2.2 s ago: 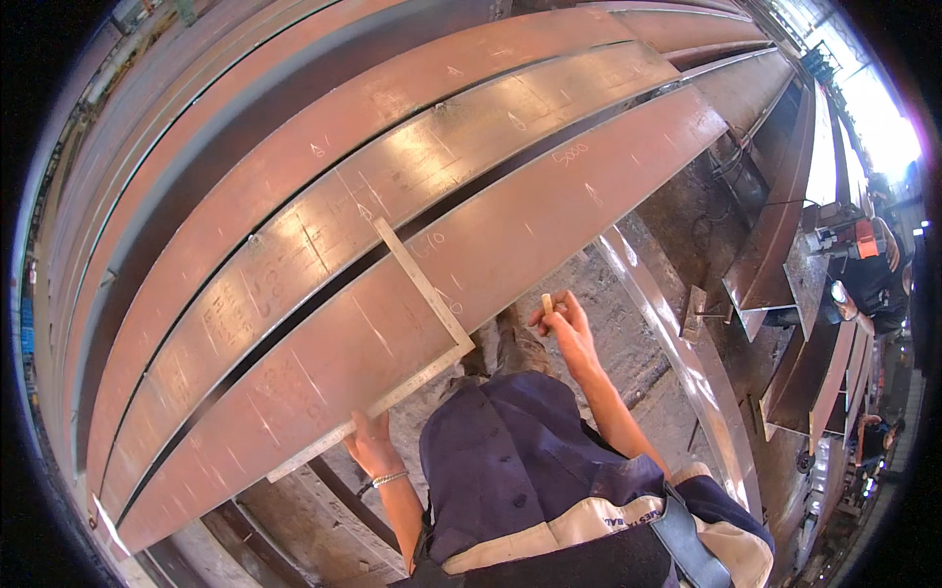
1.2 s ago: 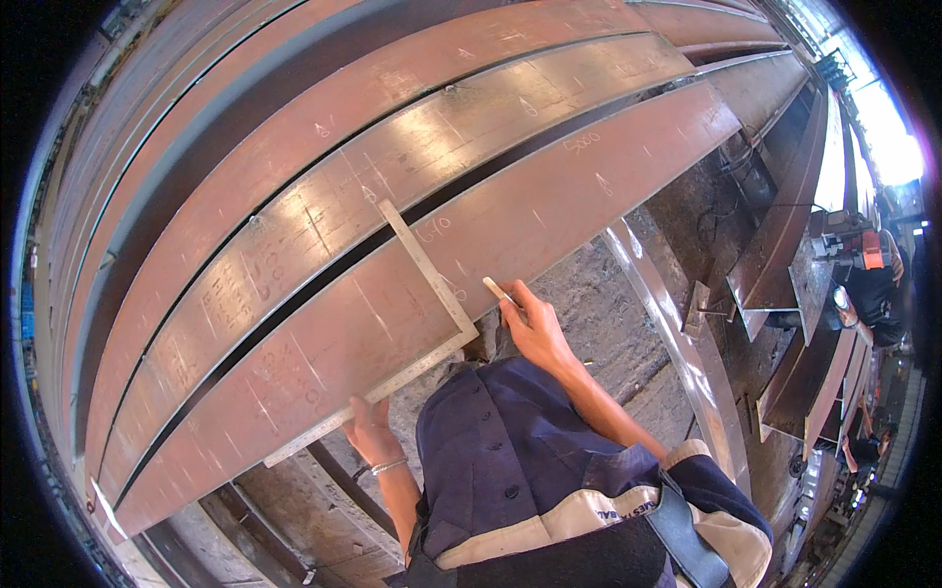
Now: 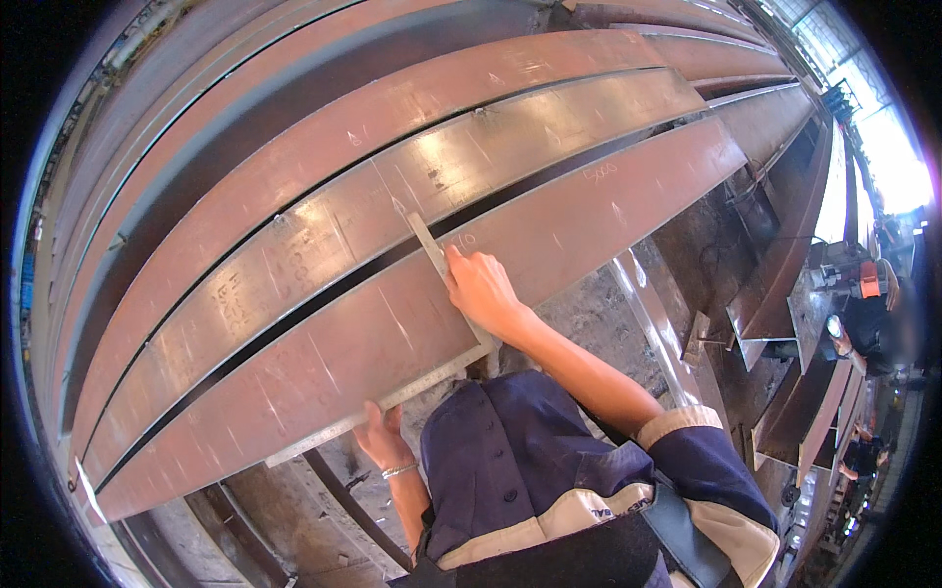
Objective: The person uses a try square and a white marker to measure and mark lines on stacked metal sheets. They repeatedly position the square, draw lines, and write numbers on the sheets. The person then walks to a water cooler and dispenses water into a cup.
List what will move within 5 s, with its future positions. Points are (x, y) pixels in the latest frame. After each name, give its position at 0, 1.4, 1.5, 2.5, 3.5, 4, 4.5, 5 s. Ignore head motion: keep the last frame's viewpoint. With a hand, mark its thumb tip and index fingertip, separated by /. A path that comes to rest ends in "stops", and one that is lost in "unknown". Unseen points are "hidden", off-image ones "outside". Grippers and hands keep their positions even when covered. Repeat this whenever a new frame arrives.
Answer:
metal try square: (471, 356) (486, 354) (485, 353) (483, 335) (655, 284) (641, 325) (624, 322) (619, 300)
white chalk marker: (446, 251) hidden hidden (531, 338) (708, 342) (692, 293) (684, 288) (677, 221)
left hand: (368, 401)/(354, 394) (379, 399)/(375, 398) (380, 400)/(373, 398) (374, 388)/(368, 386) (619, 253)/(607, 242) (535, 369)/(512, 369) (521, 404)/(495, 402) (554, 403)/(532, 410)
right hand: (453, 273)/(457, 262) (526, 350)/(521, 351) (524, 347)/(520, 348) (536, 340)/(526, 338) (712, 345)/(708, 342) (705, 297)/(699, 304) (691, 296)/(679, 278) (679, 221)/(671, 213)

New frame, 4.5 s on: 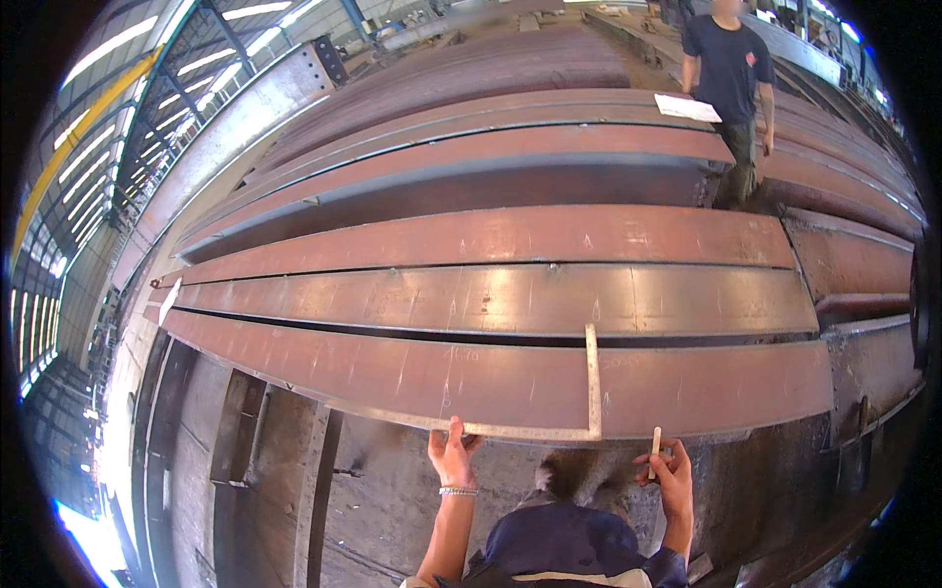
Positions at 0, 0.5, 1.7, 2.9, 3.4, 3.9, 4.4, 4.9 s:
metal try square: (577, 435) (595, 425) (575, 452) (463, 301) (474, 380) (493, 434) (538, 423) (543, 425)
white chalk marker: (655, 447) (694, 391) (675, 388) (706, 361) (694, 368) (739, 347) (646, 376) (573, 409)
left hand: (456, 417)/(449, 411) (480, 442)/(469, 441) (450, 417)/(443, 414) (335, 188)/(347, 183) (385, 245)/(393, 241) (380, 334)/(393, 333) (417, 391)/(434, 383) (439, 400)/(451, 402)
right hand: (654, 455)/(658, 438) (694, 391)/(693, 382) (674, 385)/(668, 391) (707, 358)/(700, 367) (697, 366)/(688, 379) (739, 343)/(728, 360) (640, 373)/(638, 391) (555, 416)/(563, 426)

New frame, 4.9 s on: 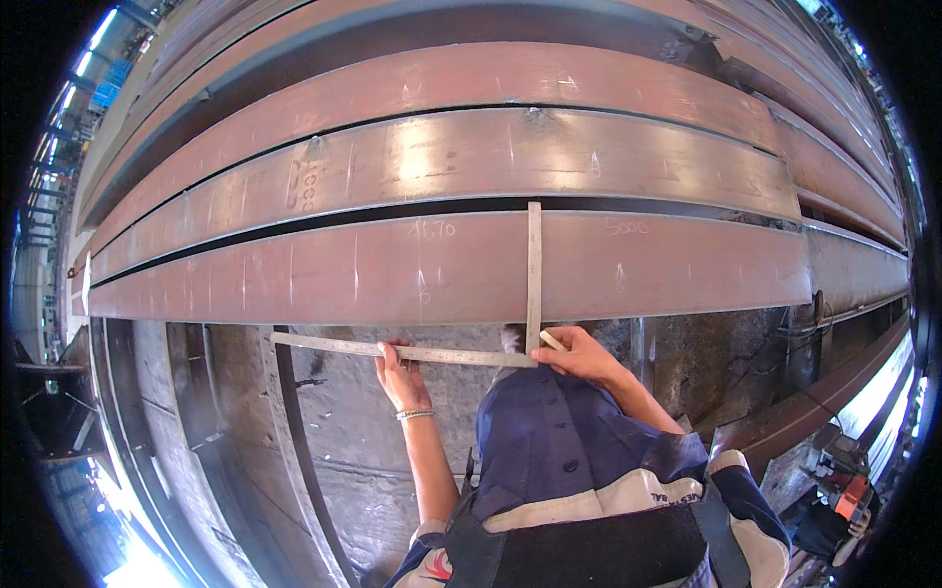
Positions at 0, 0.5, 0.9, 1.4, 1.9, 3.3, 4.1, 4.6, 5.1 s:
metal try square: (515, 360) (498, 350) (460, 337) (440, 331) (434, 331) (443, 331) (443, 331) (457, 329) (509, 326)
white chalk marker: (552, 341) (532, 334) (493, 333) (467, 333) (460, 330) (467, 249) (497, 275) (518, 292) (561, 319)
left hand: (377, 343)/(392, 340) (375, 353)/(371, 348) (349, 334)/(345, 329) (338, 327)/(332, 317) (324, 320)/(327, 316) (331, 320)/(326, 313) (332, 320)/(329, 315) (341, 319)/(337, 311) (389, 318)/(384, 311)
right hand: (531, 355)/(540, 361) (512, 343)/(522, 350) (475, 334)/(481, 342) (453, 329)/(457, 350) (443, 324)/(450, 350) (469, 259)/(477, 258) (456, 301)/(463, 301) (523, 297)/(524, 287) (565, 323)/(567, 314)

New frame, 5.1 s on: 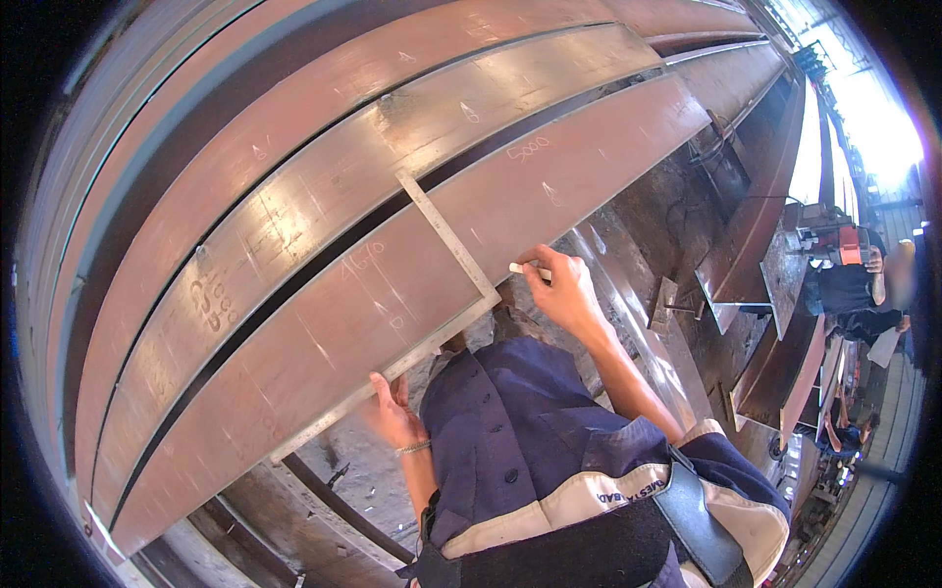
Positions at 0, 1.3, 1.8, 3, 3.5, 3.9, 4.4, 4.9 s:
metal try square: (478, 307) (472, 313) (476, 311) (485, 300) (523, 271) stops
white chalk marker: (523, 269) (507, 236) (461, 212) (538, 217) (578, 207) (581, 200) stops
left hand: (372, 374)/(362, 370) (367, 375)/(374, 380) (367, 373)/(372, 378) (382, 365)/(376, 364) (425, 332)/(414, 334) (434, 323)/(422, 326) (426, 327)/(421, 330) (423, 327)/(420, 331)
right hand: (529, 270)/(525, 261) (520, 241)/(513, 230) (470, 222)/(471, 216) (550, 216)/(546, 211) (589, 206)/(583, 205) (593, 197)/(586, 196) stops

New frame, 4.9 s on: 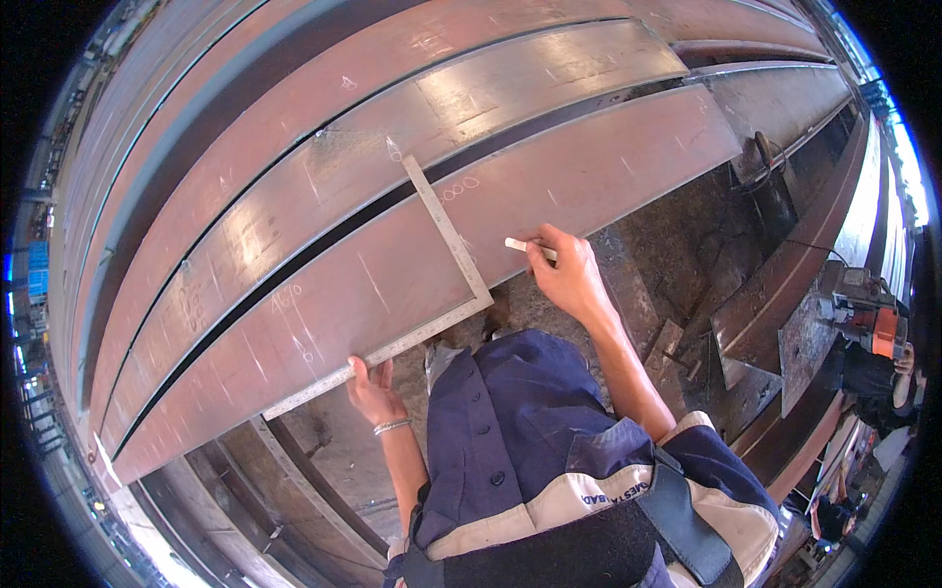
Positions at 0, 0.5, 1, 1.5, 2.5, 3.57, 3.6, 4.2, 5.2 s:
white chalk marker: (521, 245) (506, 238) (485, 228) (434, 185) (531, 292) (522, 293) (521, 291) (468, 222) (500, 229)
right hand: (533, 248)/(532, 245) (523, 247)/(522, 241) (500, 236)/(490, 219) (450, 207)/(442, 178) (547, 299)/(545, 294) (541, 298)/(529, 286) (539, 296)/(528, 284) (479, 239)/(473, 222) (489, 284)/(496, 281)

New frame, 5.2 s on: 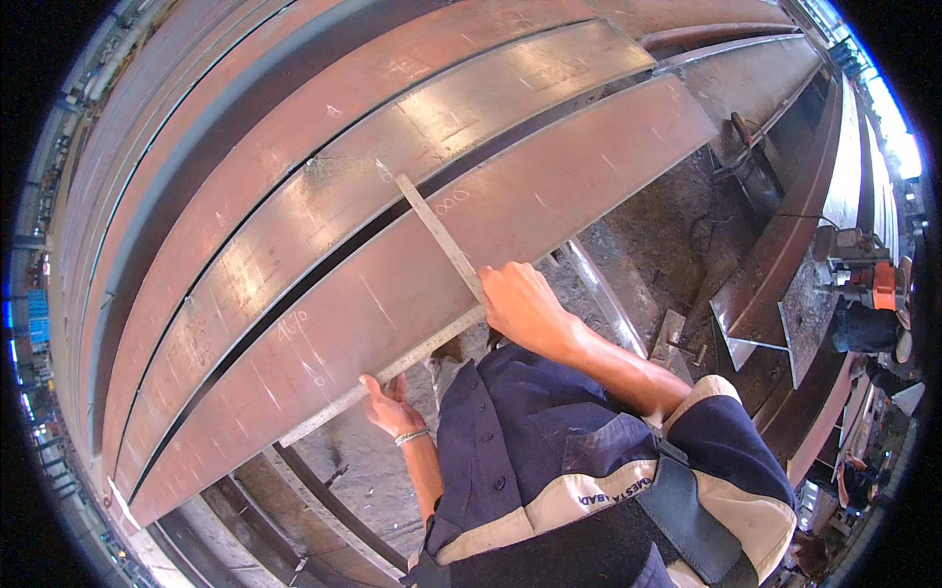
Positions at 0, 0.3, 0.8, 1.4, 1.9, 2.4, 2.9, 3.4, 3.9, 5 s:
metal try square: (473, 316) (470, 318) (407, 276) (395, 244) (396, 245) (395, 239) (391, 221) (390, 218) (393, 223) (395, 225)
white chalk marker: (494, 236) (504, 237) (530, 221) (407, 197) (403, 183) (406, 171) stops
left hand: (361, 374)/(371, 373) (353, 380)/(361, 380) (295, 358)/(304, 357) (299, 302)/(298, 306) (298, 311)/(316, 323) (315, 312)/(299, 307) (304, 306)/(295, 303) (298, 317)/(292, 301) (294, 318)/(289, 302) (284, 330)/(278, 315)
right hand: (489, 290)/(496, 287) (521, 245)/(518, 239) (549, 230)/(538, 219) (407, 233)/(408, 209) (404, 226)/(400, 198) (401, 215)/(400, 183) (407, 229)/(405, 190) (403, 208)/(405, 181) stops

